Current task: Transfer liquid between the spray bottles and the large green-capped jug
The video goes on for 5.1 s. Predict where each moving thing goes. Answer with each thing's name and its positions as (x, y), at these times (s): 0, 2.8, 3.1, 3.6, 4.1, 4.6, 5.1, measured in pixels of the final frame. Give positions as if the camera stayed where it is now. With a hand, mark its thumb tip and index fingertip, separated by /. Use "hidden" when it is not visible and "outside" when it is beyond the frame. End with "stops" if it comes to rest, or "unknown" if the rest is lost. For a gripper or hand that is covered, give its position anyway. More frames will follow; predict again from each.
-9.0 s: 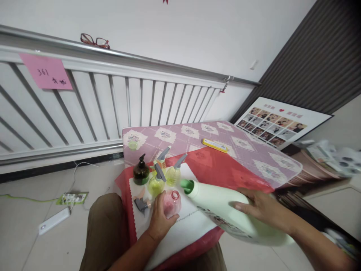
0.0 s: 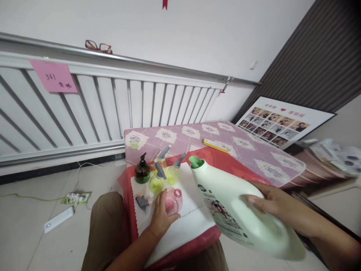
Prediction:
large pale green detergent jug: (245, 212) (128, 204) (135, 203) (137, 200) (135, 197) (132, 192) (133, 190)
pink translucent spray bottle: (173, 202) (177, 202) (180, 202) stops
left hand: (175, 215)/(166, 190) (108, 199)/(111, 198) (118, 195)/(122, 194) (125, 190)/(127, 190) (130, 188)/(132, 188) (130, 185)/(134, 184) (132, 183)/(134, 183)
right hand: (243, 195)/(238, 195) (171, 211)/(178, 190) (174, 211)/(181, 191) stops

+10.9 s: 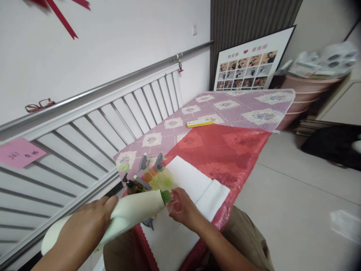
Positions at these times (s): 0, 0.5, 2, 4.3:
large pale green detergent jug: (109, 221) (110, 222) (109, 221) (71, 245)
pink translucent spray bottle: (175, 202) (175, 203) (175, 202) (187, 189)
grey and pink trigger spray head: (148, 223) (148, 223) (148, 223) (141, 220)
left hand: (106, 215)/(113, 212) (106, 215)/(114, 212) (105, 215)/(113, 212) (56, 270)/outside
right hand: (173, 214)/(171, 192) (174, 213)/(171, 192) (173, 213)/(171, 192) (153, 218)/(143, 218)

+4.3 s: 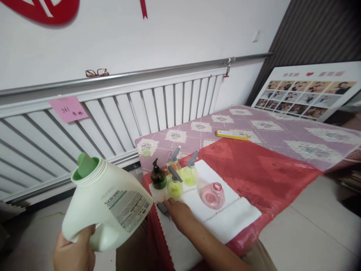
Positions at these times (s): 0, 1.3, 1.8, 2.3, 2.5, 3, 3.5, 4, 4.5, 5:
large pale green detergent jug: (108, 205) hidden (178, 212) stops
grey and pink trigger spray head: (164, 209) (290, 174) (235, 172) (226, 179) (225, 178) (224, 180) (222, 182) stops
right hand: (173, 210)/(164, 207) (272, 181)/(269, 175) (230, 181)/(225, 177) (224, 185)/(216, 177) (223, 185)/(217, 178) (222, 187)/(216, 182) (221, 189)/(214, 182) (217, 190)/(214, 185) (220, 189)/(213, 179) (218, 191)/(215, 187)

